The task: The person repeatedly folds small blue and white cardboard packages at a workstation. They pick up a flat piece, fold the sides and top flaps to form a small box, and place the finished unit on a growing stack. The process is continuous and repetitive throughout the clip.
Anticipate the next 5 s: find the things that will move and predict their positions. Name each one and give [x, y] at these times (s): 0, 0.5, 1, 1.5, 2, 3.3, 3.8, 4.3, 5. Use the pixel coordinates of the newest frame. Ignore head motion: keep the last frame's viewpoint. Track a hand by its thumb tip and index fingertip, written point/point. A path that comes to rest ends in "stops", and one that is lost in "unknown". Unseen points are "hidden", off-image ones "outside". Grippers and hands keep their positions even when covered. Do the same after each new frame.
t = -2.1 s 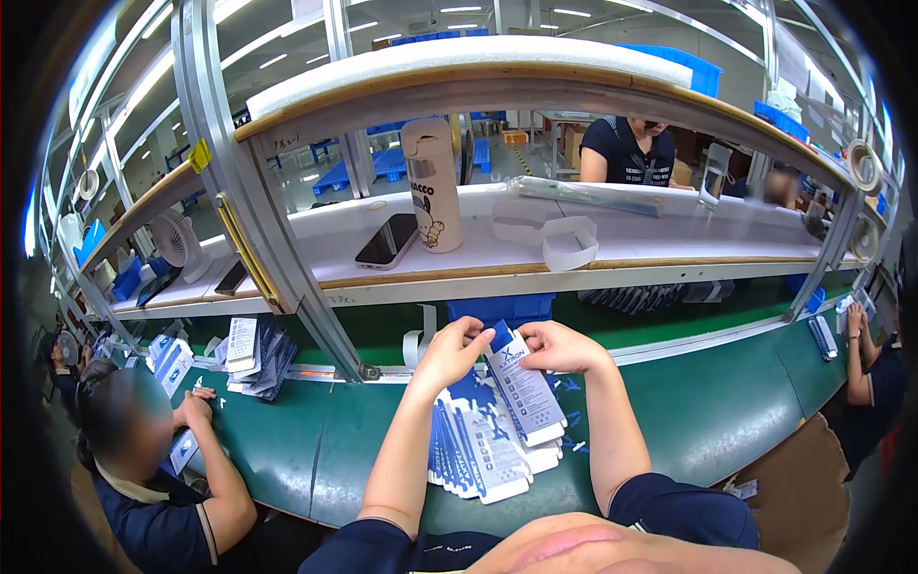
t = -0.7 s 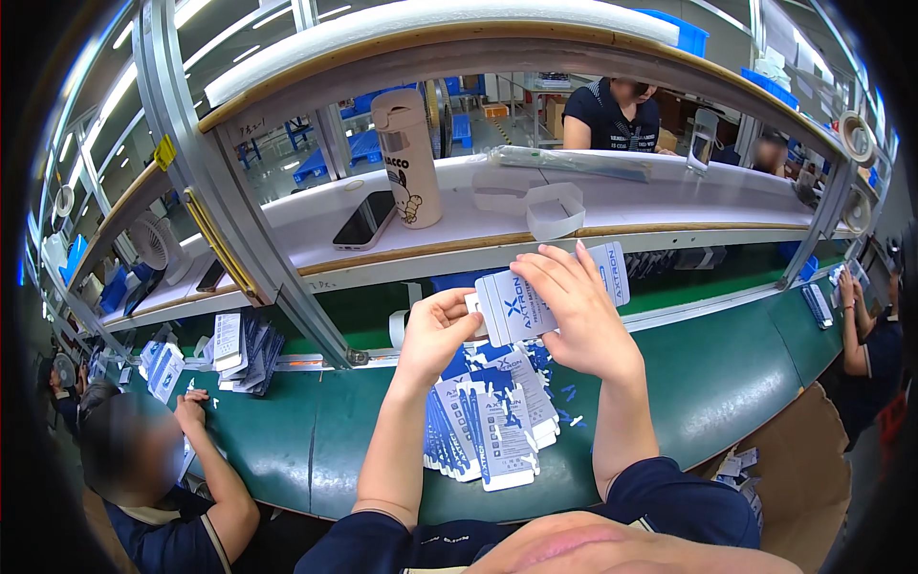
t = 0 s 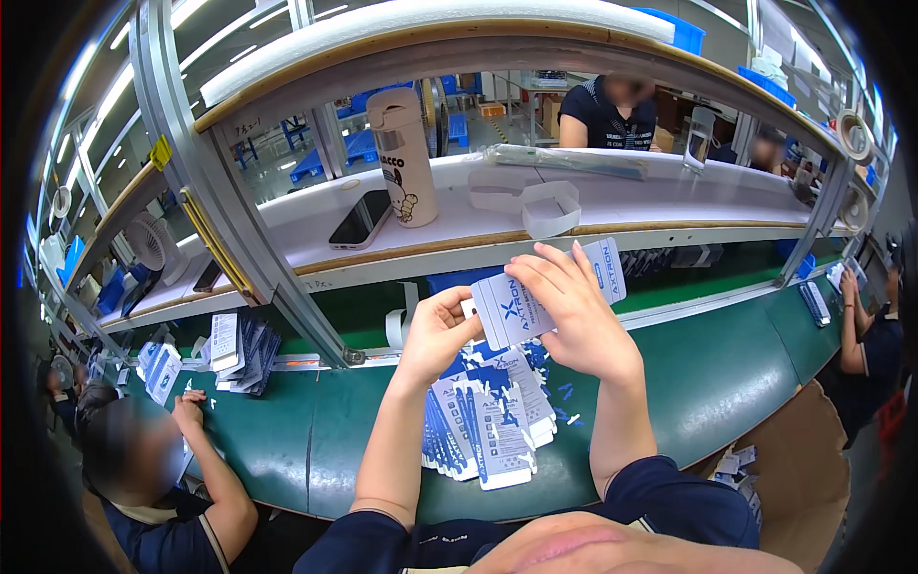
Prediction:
blue and white cardboard package: [542, 296] [542, 299] [543, 300] [540, 305] [538, 309] [532, 294] [503, 331] [481, 323] [444, 302]
left hand: [488, 314]/[491, 295] [489, 318]/[493, 300] [486, 320]/[492, 299] [488, 321]/[493, 308] [490, 330]/[498, 315] [465, 297]/[471, 270] [490, 315]/[462, 267] [452, 304]/[422, 268] [402, 296]/[430, 289]
right hand: [551, 316]/[516, 270] [550, 324]/[514, 276] [550, 323]/[515, 276] [546, 334]/[511, 280] [546, 337]/[509, 283] [540, 327]/[519, 256] [513, 365]/[483, 297] [499, 311]/[478, 297] [480, 351]/[505, 361]

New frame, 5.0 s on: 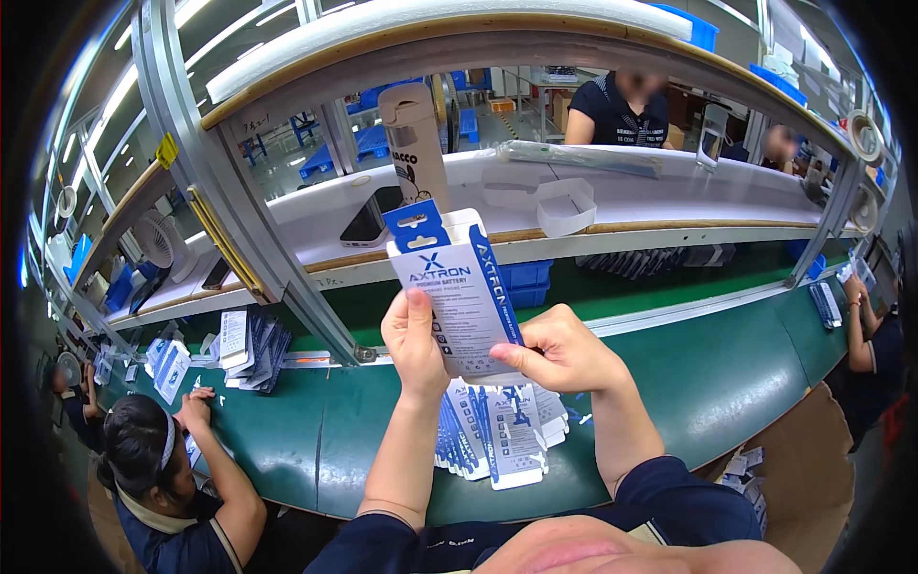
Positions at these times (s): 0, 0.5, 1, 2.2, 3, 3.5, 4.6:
blue and white cardboard package: [459, 301] [518, 296] [534, 285] [490, 339] [509, 334] [511, 334] [496, 282]
left hand: [415, 295]/[444, 288] [497, 321]/[514, 331] [518, 340]/[508, 361] [486, 320]/[510, 291] [492, 301]/[469, 259] [494, 300]/[489, 269] [492, 300]/[494, 280]
right hand: [495, 352]/[519, 362] [551, 291]/[539, 303] [553, 279]/[542, 285] [516, 300]/[518, 262] [523, 290]/[515, 272] [518, 296]/[506, 281] [519, 296]/[511, 287]

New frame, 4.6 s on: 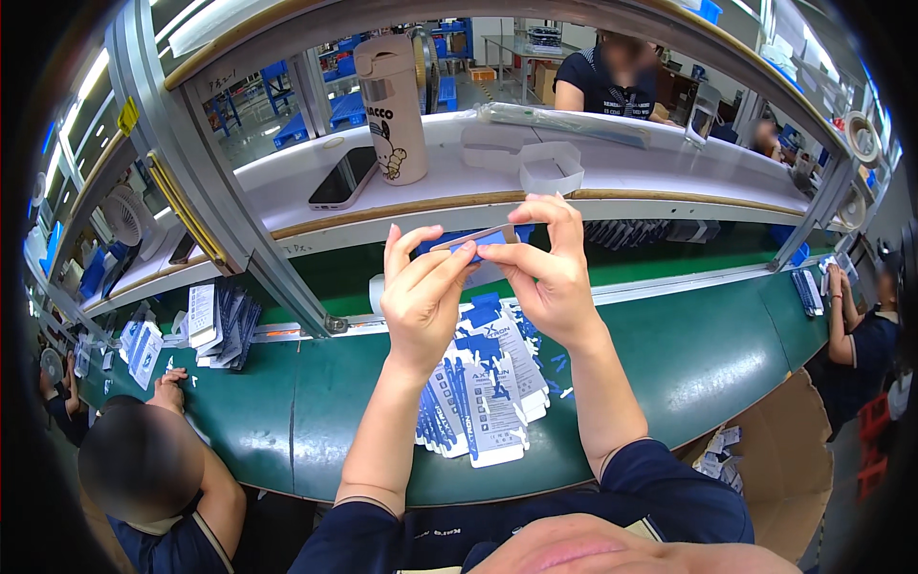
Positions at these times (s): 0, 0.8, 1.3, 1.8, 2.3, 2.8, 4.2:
blue and white cardboard package: [476, 247] [496, 295] [489, 317] [492, 324] [491, 338] [492, 336] [485, 349]
left hand: [471, 267]/[474, 244] [480, 269]/[466, 275] [486, 290]/[470, 295] [487, 303]/[480, 298] [478, 294]/[465, 305] [483, 294]/[474, 297] [468, 295]/[453, 306]
right hand: [501, 263]/[492, 252] [501, 274]/[500, 261] [491, 296]/[483, 291] [493, 319]/[489, 302] [491, 312]/[486, 297] [489, 310]/[483, 303] [480, 316]/[475, 310]

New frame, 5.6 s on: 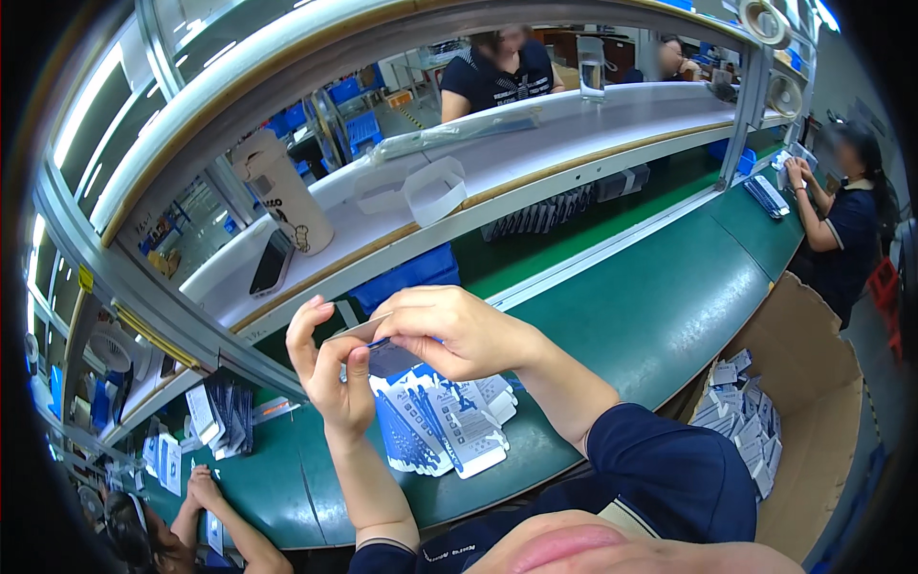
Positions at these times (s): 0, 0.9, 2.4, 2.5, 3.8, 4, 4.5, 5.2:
blue and white cardboard package: [384, 352] [325, 365] [318, 387] [305, 391] [322, 395] [332, 391] [360, 362] [399, 322]
left hand: [369, 344]/[360, 349] [383, 342]/[368, 342] [369, 332]/[359, 325] [358, 338]/[349, 327] [355, 346]/[355, 352] [371, 341]/[360, 353] [382, 305]/[380, 289] [396, 292]/[406, 285]
right hand: [401, 344]/[382, 340] [391, 343]/[386, 338] [419, 295]/[425, 299] [413, 285]/[403, 277] [398, 309]/[413, 306] [396, 318]/[419, 317] [409, 278]/[395, 268] [434, 343]/[414, 257]

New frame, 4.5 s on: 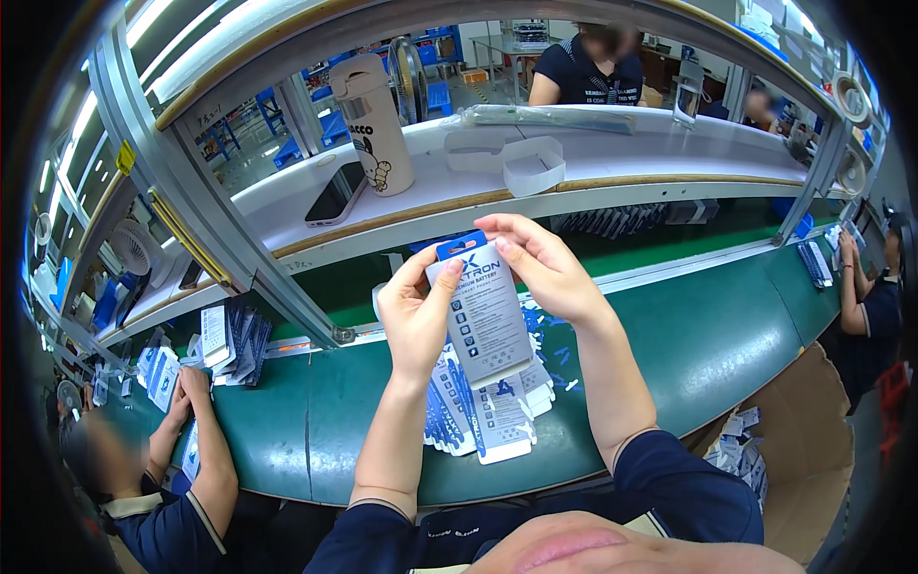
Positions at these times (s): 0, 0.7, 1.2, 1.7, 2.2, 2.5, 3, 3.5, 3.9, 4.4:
blue and white cardboard package: [483, 310] [498, 281] [628, 328] stops
blue and white cardboard package: hidden [494, 400] [494, 400] [504, 372] [495, 351] [494, 343] [509, 253] [463, 272] [487, 252] [503, 247]
left hand: [459, 263]/[458, 246] [467, 255]/[476, 251] [509, 377]/[494, 303] [503, 329]/[496, 276] [486, 298]/[481, 266] [463, 281]/[464, 264] [454, 288]/[453, 276] [428, 251]/[421, 228] [413, 252]/[426, 220] [442, 262]/[447, 243]
right hand: [494, 242]/[478, 229] [492, 317]/[493, 225] [569, 314]/[578, 269] [508, 343]/[513, 286] [497, 336]/[503, 291] [492, 313]/[492, 282] [510, 244]/[523, 242] [465, 315]/[463, 266] [483, 305]/[479, 198] [506, 262]/[471, 219]

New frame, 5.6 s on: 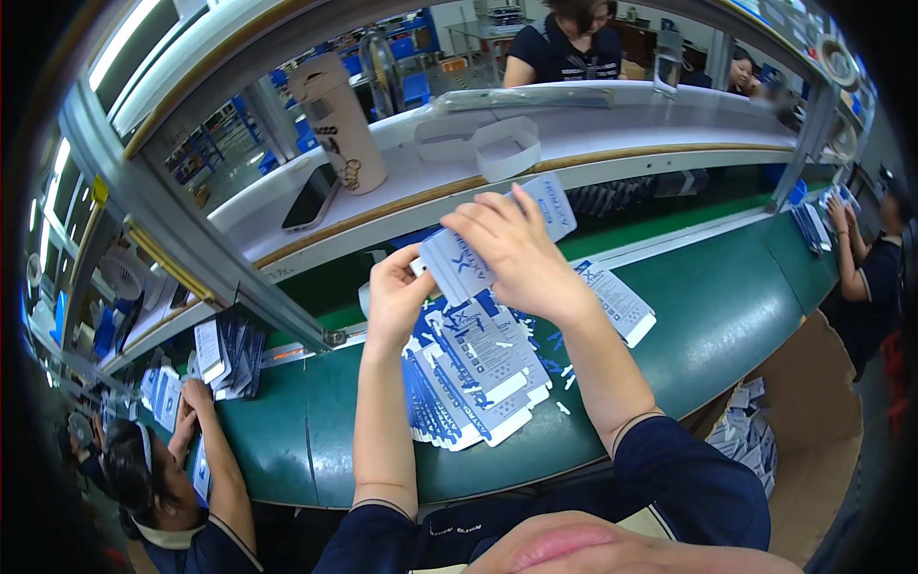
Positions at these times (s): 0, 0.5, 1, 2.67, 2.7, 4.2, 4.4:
blue and white cardboard package: [493, 241] [495, 237] [497, 238] [462, 265] [466, 260] [448, 262] [442, 261]
left hand: [443, 263]/[446, 247] [442, 271]/[447, 259] [443, 270]/[448, 260] [405, 278]/[398, 222] [407, 279]/[401, 223] [401, 255]/[437, 253] [388, 252]/[427, 251]
right hand: [498, 257]/[455, 219] [490, 259]/[452, 222] [497, 259]/[453, 223] [477, 289]/[446, 210] [476, 301]/[446, 213] [471, 235]/[460, 258] [463, 241]/[455, 263]

